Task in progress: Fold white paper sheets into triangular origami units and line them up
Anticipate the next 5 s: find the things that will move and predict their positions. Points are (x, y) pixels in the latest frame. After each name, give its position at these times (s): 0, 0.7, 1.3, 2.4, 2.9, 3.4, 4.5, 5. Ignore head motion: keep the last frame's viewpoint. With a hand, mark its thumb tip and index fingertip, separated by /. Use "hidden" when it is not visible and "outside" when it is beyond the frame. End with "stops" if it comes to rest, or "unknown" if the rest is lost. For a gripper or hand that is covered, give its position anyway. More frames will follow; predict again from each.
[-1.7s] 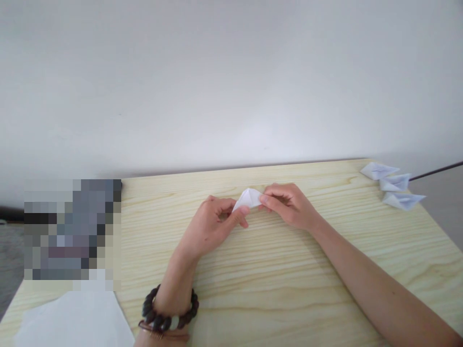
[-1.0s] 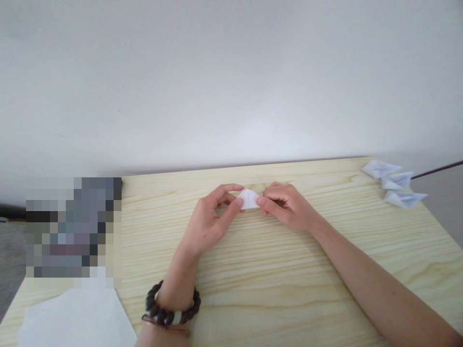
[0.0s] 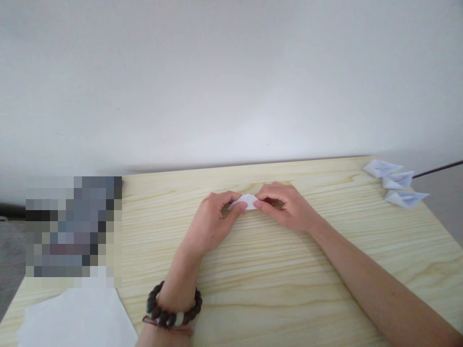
left hand: (246, 204)/(248, 208) (249, 205)/(243, 225) (247, 200)/(245, 199) (247, 211)/(253, 193) (246, 203)/(249, 194) (248, 205)/(250, 191) (245, 202)/(250, 186) (247, 203)/(254, 188)
right hand: (255, 204)/(258, 210) (257, 203)/(261, 210) (254, 206)/(251, 206) (253, 204)/(256, 214) (251, 220)/(248, 205) (253, 214)/(252, 209) (252, 208)/(253, 197) (253, 203)/(257, 207)

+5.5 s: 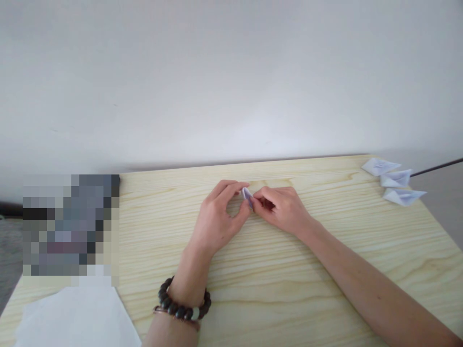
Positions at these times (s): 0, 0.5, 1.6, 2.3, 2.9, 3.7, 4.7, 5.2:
white origami paper boat: (247, 198) (246, 194) (250, 195) (250, 200) (245, 196) (245, 195) (250, 212) (245, 197)
left hand: (246, 201)/(251, 187) (241, 197)/(244, 187) (246, 199)/(250, 202) (248, 193)/(251, 196) (246, 191)/(246, 191) (254, 203)/(249, 197) (249, 202)/(250, 206) (239, 186)/(240, 188)
right hand: (253, 199)/(257, 206) (253, 196)/(256, 203) (258, 195)/(256, 195) (262, 199)/(249, 199) (256, 196)/(255, 190) (254, 196)/(256, 199) (252, 204)/(253, 203) (258, 189)/(257, 191)

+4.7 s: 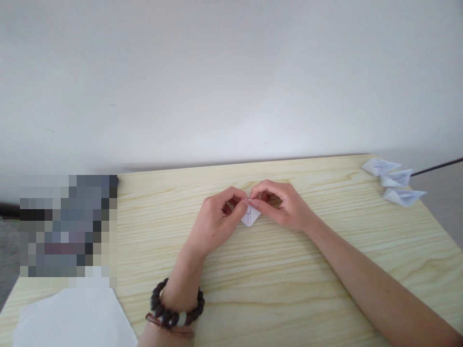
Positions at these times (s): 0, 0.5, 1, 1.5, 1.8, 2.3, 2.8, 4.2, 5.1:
white origami paper boat: (250, 213) (245, 197) (243, 183) (242, 186) (245, 190) (248, 195) stops
left hand: (249, 202)/(249, 207) (238, 187)/(239, 188) (222, 178)/(222, 182) (241, 198)/(244, 195) (241, 197)/(240, 199) (245, 200)/(242, 202) (246, 198)/(239, 198) (244, 202)/(250, 197) (244, 198)/(248, 199)
right hand: (252, 205)/(252, 204) (257, 190)/(257, 191) (267, 179)/(265, 182) (262, 184)/(263, 184) (261, 190)/(262, 189) (252, 203)/(251, 195) (252, 196)/(260, 198) (254, 204)/(250, 199) (254, 197)/(252, 200)

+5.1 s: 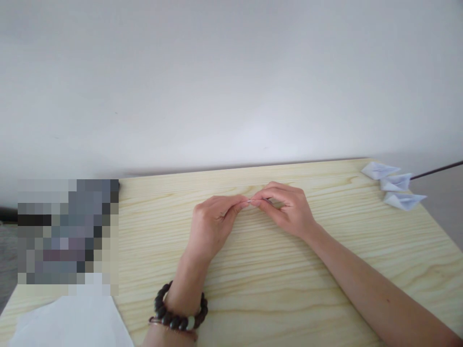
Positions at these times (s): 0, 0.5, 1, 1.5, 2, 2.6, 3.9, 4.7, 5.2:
left hand: (245, 203)/(249, 204) (243, 200)/(246, 201) (245, 201)/(237, 205) (242, 203)/(246, 199) (246, 205)/(250, 205) (243, 203)/(243, 209) (239, 205)/(238, 198) (237, 204)/(238, 203) (238, 205)/(239, 207)
right hand: (255, 202)/(253, 205) (255, 195)/(256, 201) (258, 191)/(255, 194) (257, 197)/(251, 198) (253, 206)/(247, 209) (250, 203)/(256, 205) (254, 203)/(253, 201) (253, 207)/(251, 210) (255, 209)/(252, 211)

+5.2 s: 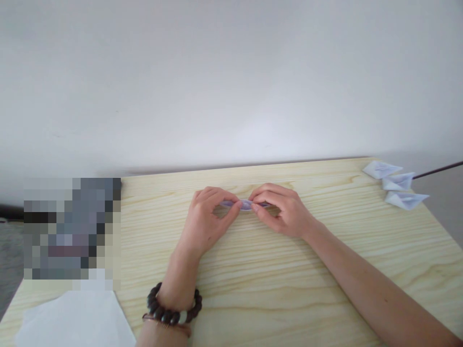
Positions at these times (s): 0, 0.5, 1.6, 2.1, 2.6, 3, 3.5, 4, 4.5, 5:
white origami paper boat: (246, 204) (245, 205) (246, 205) (247, 205) (247, 203) (246, 198) (245, 197) (244, 196) (246, 194) (242, 193)
left hand: (239, 204)/(239, 206) (241, 211)/(244, 202) (245, 210)/(246, 199) (243, 208)/(246, 201) (243, 210)/(245, 197) (236, 206)/(240, 202) (231, 203)/(237, 195) (228, 203)/(236, 199) (226, 200)/(234, 201) (224, 200)/(231, 197)
right hand: (255, 207)/(252, 210) (256, 209)/(251, 204) (254, 208)/(249, 202) (253, 207)/(249, 204) (253, 209)/(251, 203) (252, 203)/(253, 202) (249, 204)/(250, 197) stops

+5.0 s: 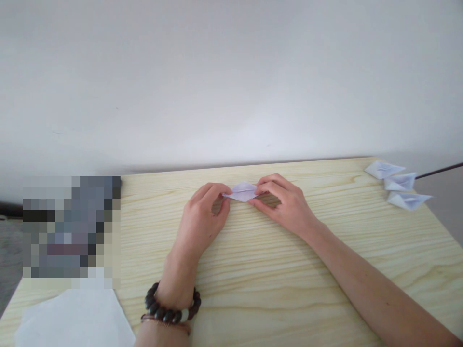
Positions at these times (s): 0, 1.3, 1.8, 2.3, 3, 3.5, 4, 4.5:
white origami paper boat: (243, 192) (242, 194) (244, 194) (244, 198) (246, 203) (246, 204) (246, 194) (246, 199)
left hand: (225, 199)/(232, 196) (225, 194)/(229, 193) (226, 194)/(229, 186) (236, 201)/(239, 195) (244, 208)/(245, 200) (245, 210)/(245, 200) (231, 202)/(233, 196) (231, 209)/(235, 199)

